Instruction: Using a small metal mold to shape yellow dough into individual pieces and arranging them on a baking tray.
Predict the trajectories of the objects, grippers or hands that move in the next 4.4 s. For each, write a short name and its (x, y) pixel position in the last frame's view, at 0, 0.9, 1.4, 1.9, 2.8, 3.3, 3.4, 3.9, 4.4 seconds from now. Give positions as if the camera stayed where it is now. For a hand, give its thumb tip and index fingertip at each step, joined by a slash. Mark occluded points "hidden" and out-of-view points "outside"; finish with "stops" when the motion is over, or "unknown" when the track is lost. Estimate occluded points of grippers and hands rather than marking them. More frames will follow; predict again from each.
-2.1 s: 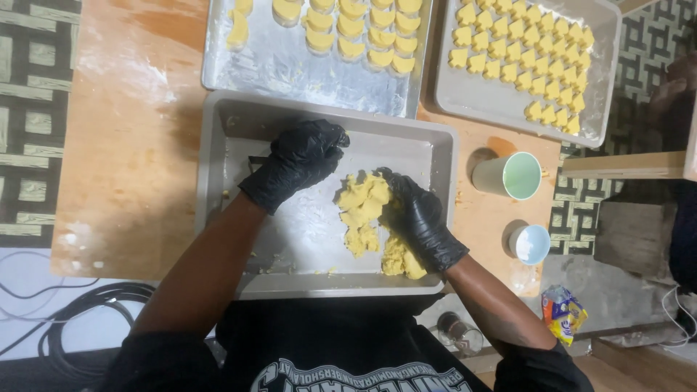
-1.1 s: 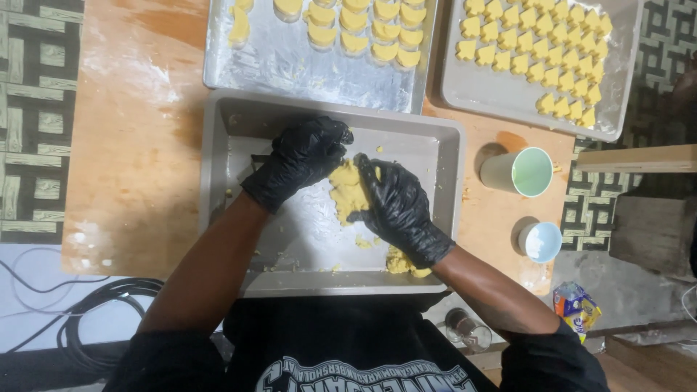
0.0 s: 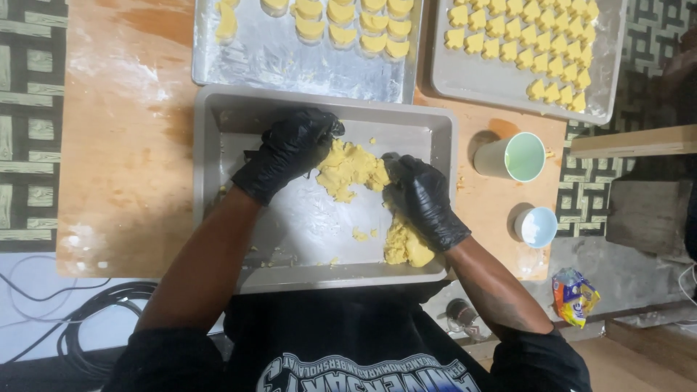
yellow dough scraps lump: (352, 170) (336, 173) (346, 170) (327, 170) (330, 166) (339, 171) (342, 174) (356, 170) (329, 178)
small metal crescent mold: (326, 142) (314, 171) (306, 167) (306, 167) (289, 155) (287, 155) (288, 154) (292, 150) (295, 154)
left hand: (332, 138)/(330, 135) (331, 141)/(336, 124) (276, 126)/(287, 107) (282, 122)/(283, 104) (293, 148)/(294, 135) (286, 153)/(288, 145) (287, 152)/(289, 142) (292, 148)/(290, 127) (294, 150)/(295, 129)
right hand: (389, 191)/(387, 166) (330, 181)/(338, 136) (371, 176)/(397, 127) (312, 202)/(307, 141) (328, 169)/(316, 146) (345, 181)/(329, 143) (345, 190)/(334, 142) (336, 189)/(380, 121) (317, 186)/(314, 163)

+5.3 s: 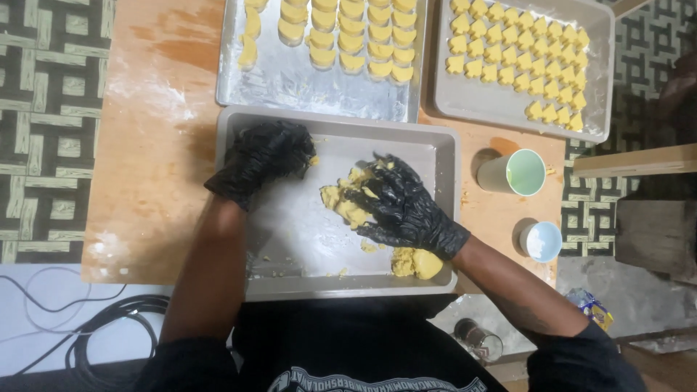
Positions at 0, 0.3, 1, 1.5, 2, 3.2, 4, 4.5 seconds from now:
yellow dough scraps lump: (351, 196) (357, 197) (336, 191) (343, 181) (347, 188) (333, 178) (364, 191) (356, 186)
left hand: (312, 155)/(308, 143) (308, 161)/(307, 143) (305, 162)/(305, 143) (315, 152)/(310, 140) (311, 159)/(314, 141) (316, 159)/(321, 140) (303, 169)/(303, 153) (317, 160)/(320, 146)
right hand: (359, 232)/(345, 192) (374, 210)/(368, 185) (325, 206)/(326, 174) (335, 185)/(340, 165) (345, 230)/(341, 173) (329, 185)/(334, 165) (379, 210)/(354, 186) (327, 222)/(354, 145)

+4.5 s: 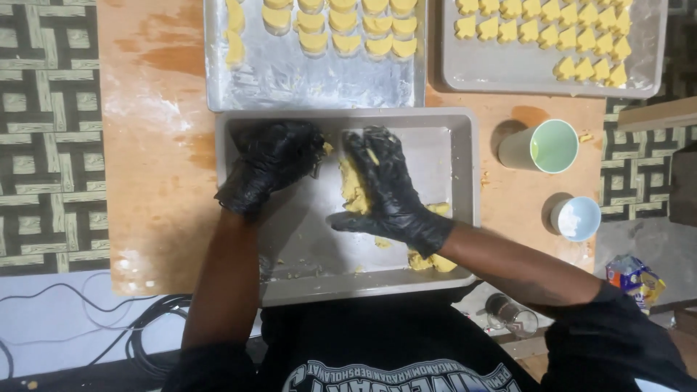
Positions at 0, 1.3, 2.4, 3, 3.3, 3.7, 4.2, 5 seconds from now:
yellow dough scraps lump: (355, 185) (371, 194) (338, 180) (367, 193) (363, 197) (347, 192) (342, 206) (403, 196)
left hand: (314, 157)/(316, 142) (317, 154)/(314, 138) (315, 159)/(315, 134) (325, 167)/(320, 146) (321, 165)/(318, 142) (322, 157)/(321, 130) (323, 163)/(323, 137) (324, 155)/(324, 133)
right hand: (329, 224)/(347, 142) (408, 209)/(381, 205) (334, 182)/(339, 162) (379, 206)/(370, 178) (399, 218)/(377, 210) (328, 224)/(331, 165) (320, 211)/(324, 185) (383, 160)/(389, 168)

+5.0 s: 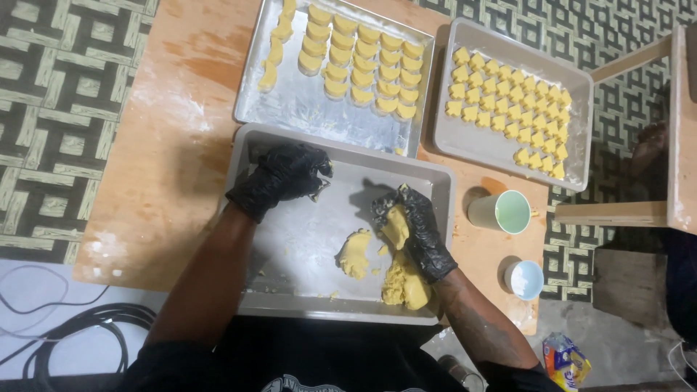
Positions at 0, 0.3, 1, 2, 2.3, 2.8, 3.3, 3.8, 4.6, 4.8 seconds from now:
yellow dough scraps lump: (394, 226) (387, 240) (374, 235) (364, 227) (348, 246) (339, 241) (359, 239) (370, 238) (358, 237) (349, 226)
right hand: (383, 192)/(385, 200) (393, 180)/(398, 197) (359, 249)/(354, 214) (358, 233)/(381, 185) (326, 282)/(331, 209) (326, 250)/(326, 230) (352, 248)/(357, 228) (410, 252)/(403, 244) (341, 278)/(349, 198) (327, 266)/(337, 208)

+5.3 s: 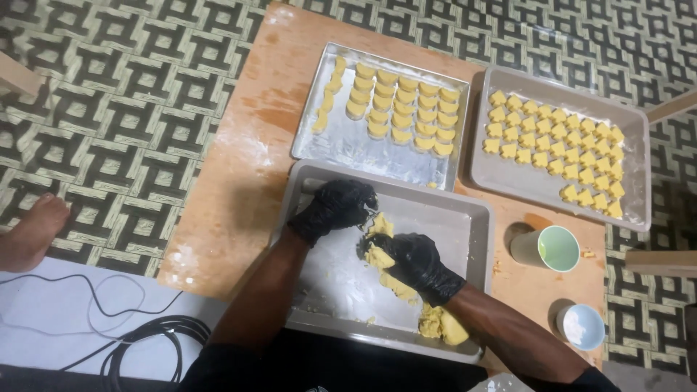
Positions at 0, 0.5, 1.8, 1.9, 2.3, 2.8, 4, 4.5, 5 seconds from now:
yellow dough scraps lump: (384, 256) (395, 267) (406, 269) stops
left hand: (367, 216)/(374, 196) (370, 209)/(367, 193) (368, 208)/(378, 191) (372, 212)/(379, 191) (375, 213)/(379, 195) (344, 195)/(359, 191) (373, 214)/(379, 197) (377, 211)/(380, 195) (382, 211)/(385, 193)
right hand: (388, 265)/(378, 237) (414, 265)/(406, 244) (441, 249)/(442, 243) (450, 239)/(444, 238) (456, 222)/(445, 230) (412, 232)/(409, 212) (420, 212)/(423, 193) (442, 211)/(422, 212) (445, 213)/(438, 239)

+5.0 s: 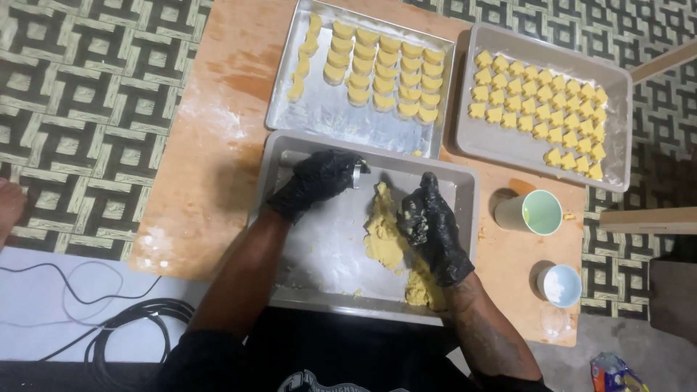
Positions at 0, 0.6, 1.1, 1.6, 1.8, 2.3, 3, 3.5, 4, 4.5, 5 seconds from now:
yellow dough scraps lump: (383, 232) (383, 232) (383, 232) (383, 232) (383, 232) (394, 244) (433, 224) (412, 215) (425, 215) stops
small metal crescent mold: (358, 176) (373, 174) (376, 181) (368, 175) (364, 170) (369, 170) (372, 194) (370, 197) (368, 195) (369, 201) (374, 203)
left hand: (361, 178)/(363, 158) (384, 182)/(393, 157) (396, 195)/(393, 165) (379, 179)/(375, 158) (374, 179)/(371, 156) (375, 181)/(375, 158) (368, 204)/(375, 183) (367, 200)/(370, 181) (365, 199)/(370, 184) (366, 196)/(366, 182) (366, 208)/(368, 191)
right hand: (425, 176)/(418, 203) (361, 194)/(368, 175) (401, 177)/(401, 158) (400, 181)/(409, 171) (376, 209)/(385, 185) (357, 242)/(371, 208) (431, 211)/(445, 182) (388, 201)/(392, 178) (375, 209)/(373, 195) (384, 244)/(382, 217) (392, 233)/(387, 198)

